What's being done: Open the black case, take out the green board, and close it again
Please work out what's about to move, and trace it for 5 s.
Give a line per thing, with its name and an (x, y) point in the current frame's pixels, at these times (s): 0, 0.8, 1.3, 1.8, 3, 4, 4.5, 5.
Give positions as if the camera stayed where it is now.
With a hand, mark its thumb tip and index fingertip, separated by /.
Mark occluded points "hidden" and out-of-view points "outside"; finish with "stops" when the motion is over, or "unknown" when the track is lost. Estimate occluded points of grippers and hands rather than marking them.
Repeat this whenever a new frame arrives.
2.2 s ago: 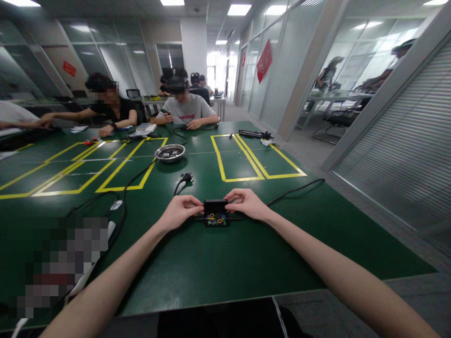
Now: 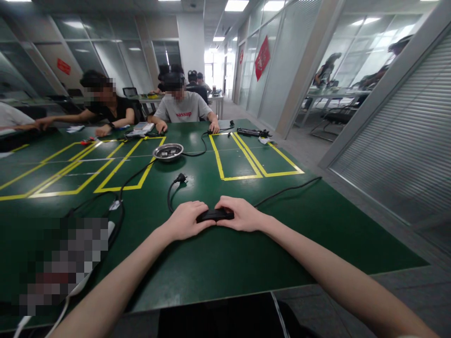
black plastic case lid: (215, 214) (216, 211) (216, 212) (217, 210) (280, 167) (290, 166) (286, 166) (286, 167)
black plastic case base: (215, 219) (216, 216) (216, 217) (217, 215) (279, 172) stops
left hand: (215, 222)/(203, 221) (214, 217)/(207, 219) (213, 211)/(209, 218) (211, 209)/(209, 206) (211, 216)/(215, 208) (210, 215)/(215, 210) stops
right hand: (217, 225)/(217, 216) (215, 215)/(213, 215) (214, 211)/(210, 212) (218, 219)/(206, 204) (276, 172)/(281, 164) (291, 168)/(289, 169) (275, 170)/(284, 168) (282, 171)/(282, 167)

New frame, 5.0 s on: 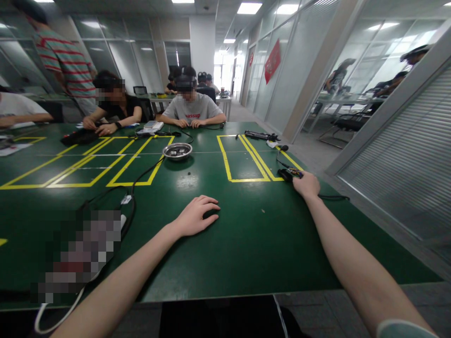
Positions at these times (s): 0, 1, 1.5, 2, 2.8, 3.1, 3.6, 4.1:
black plastic case lid: (294, 172) (221, 203) (221, 201) (219, 197) stops
black plastic case base: (285, 176) (223, 224) (222, 225) (222, 225) (222, 225) (222, 225) (221, 221) (220, 219)
green circuit board with black power cord: (292, 174) (222, 211) (225, 212) (224, 208) (221, 210) (221, 211) (219, 209) (219, 206)
left hand: (217, 216)/(221, 213) (217, 222)/(221, 207) (216, 222)/(220, 209) (216, 223)/(221, 203) (210, 210)/(212, 210) (209, 210)/(212, 212) (208, 207)/(210, 209) (209, 205)/(211, 207)
right hand: (290, 176)/(290, 171) (225, 211)/(226, 208) (234, 217)/(228, 210) (233, 215)/(224, 203) (229, 217)/(223, 202) (225, 220)/(224, 199) (222, 216)/(230, 201) (223, 213)/(222, 200)

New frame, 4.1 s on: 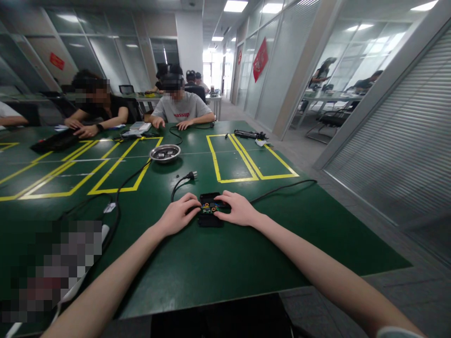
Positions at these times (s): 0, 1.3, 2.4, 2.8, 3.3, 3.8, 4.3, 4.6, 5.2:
green circuit board with black power cord: (209, 207) (212, 211) (212, 219) (211, 219) (211, 214) stops
left hand: (200, 208)/(202, 209) (199, 212)/(199, 214) (198, 220)/(199, 223) (199, 220)/(196, 227) (198, 207)/(201, 207) (199, 203)/(199, 202) (198, 203)/(199, 200) (199, 203)/(199, 202) (199, 206)/(198, 205)
right hand: (214, 215)/(213, 202) (227, 209)/(228, 209) (227, 219)/(228, 219) (222, 215)/(225, 220) (220, 203)/(216, 191) (219, 200)/(216, 197) stops

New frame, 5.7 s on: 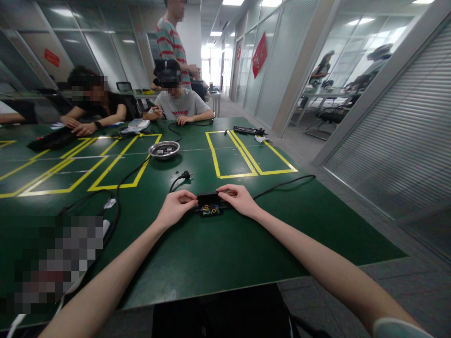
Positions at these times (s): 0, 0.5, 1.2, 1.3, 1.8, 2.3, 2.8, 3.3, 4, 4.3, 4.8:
black plastic case lid: (208, 198) (208, 202) (210, 206) (210, 206) (213, 211) (212, 206) (212, 205) (211, 206) (212, 208) (246, 166) (278, 163)
black plastic case base: (211, 215) (211, 215) (210, 213) (210, 214) (213, 218) (212, 213) (212, 212) (210, 211) (212, 214) (245, 170) (276, 166)
left hand: (199, 202)/(196, 201) (199, 199)/(197, 202) (204, 208)/(204, 208) (205, 210)/(204, 208) (212, 221)/(200, 217) (210, 212)/(210, 206) (209, 212)/(208, 207) (210, 214)/(209, 206) (207, 207)/(209, 200) (204, 208)/(208, 199) (205, 212)/(209, 210)
right hand: (217, 195)/(214, 193) (217, 201)/(215, 201) (216, 213)/(216, 207) (216, 215)/(216, 207) (218, 221)/(219, 211) (211, 214)/(209, 206) (212, 215)/(209, 205) (212, 212)/(208, 205) (214, 216)/(201, 203) (243, 172)/(243, 160) (273, 165)/(279, 157)

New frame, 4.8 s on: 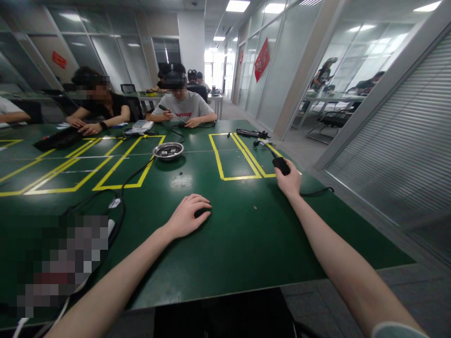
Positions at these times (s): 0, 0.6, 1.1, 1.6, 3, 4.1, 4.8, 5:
black plastic case lid: (281, 165) (290, 166) (292, 169) (290, 171) (214, 206) (213, 195) stops
black plastic case base: (280, 169) (289, 170) (282, 175) (280, 176) (223, 226) (221, 225) (219, 216) (219, 216)
green circuit board with black power cord: hidden hidden (288, 172) hidden (221, 212) (217, 206) (215, 201) (217, 203)
left hand: (209, 213)/(212, 212) (209, 214)/(213, 213) (209, 214)/(213, 213) (209, 214)/(213, 214) (212, 218)/(214, 205) (204, 208)/(202, 208) (202, 202)/(204, 203) (202, 201)/(205, 203)
right hand: (277, 168)/(283, 159) (283, 171)/(292, 163) (287, 171)/(292, 169) (283, 169)/(291, 168) (218, 220)/(209, 208) (218, 219)/(212, 202) (227, 202)/(224, 201) (230, 202)/(227, 202)

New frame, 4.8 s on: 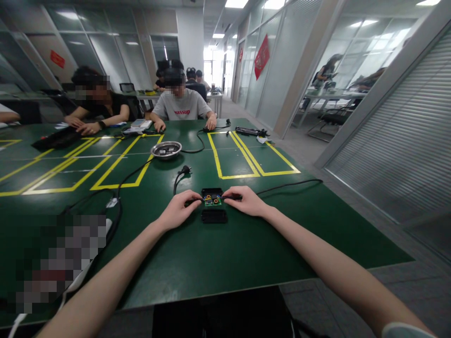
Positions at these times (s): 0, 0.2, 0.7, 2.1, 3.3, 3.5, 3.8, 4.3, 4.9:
black plastic case lid: (212, 192) (212, 192) (212, 192) (213, 193) (211, 197) (211, 198) (211, 198) (211, 206) (211, 201)
black plastic case base: (215, 216) (215, 216) (215, 216) (215, 216) (215, 216) (215, 216) (215, 216) (213, 212) (212, 206)
green circuit board with black power cord: (213, 200) (214, 201) (214, 215) (213, 209) (213, 209) (213, 209) (213, 209) hidden hidden
left hand: (200, 201)/(202, 202) (200, 200)/(203, 201) (201, 213)/(200, 216) (199, 203)/(204, 194) (201, 200)/(201, 195) (201, 201)/(201, 195) (200, 201)/(201, 198) (204, 216)/(205, 206) (205, 207)/(208, 199)
right hand: (225, 200)/(222, 200) (227, 201)/(225, 201) (226, 213)/(225, 214) (223, 199)/(224, 202) (220, 201)/(218, 193) (219, 200)/(218, 194) (219, 196)/(219, 197) (221, 213)/(216, 206) (215, 207)/(211, 200)

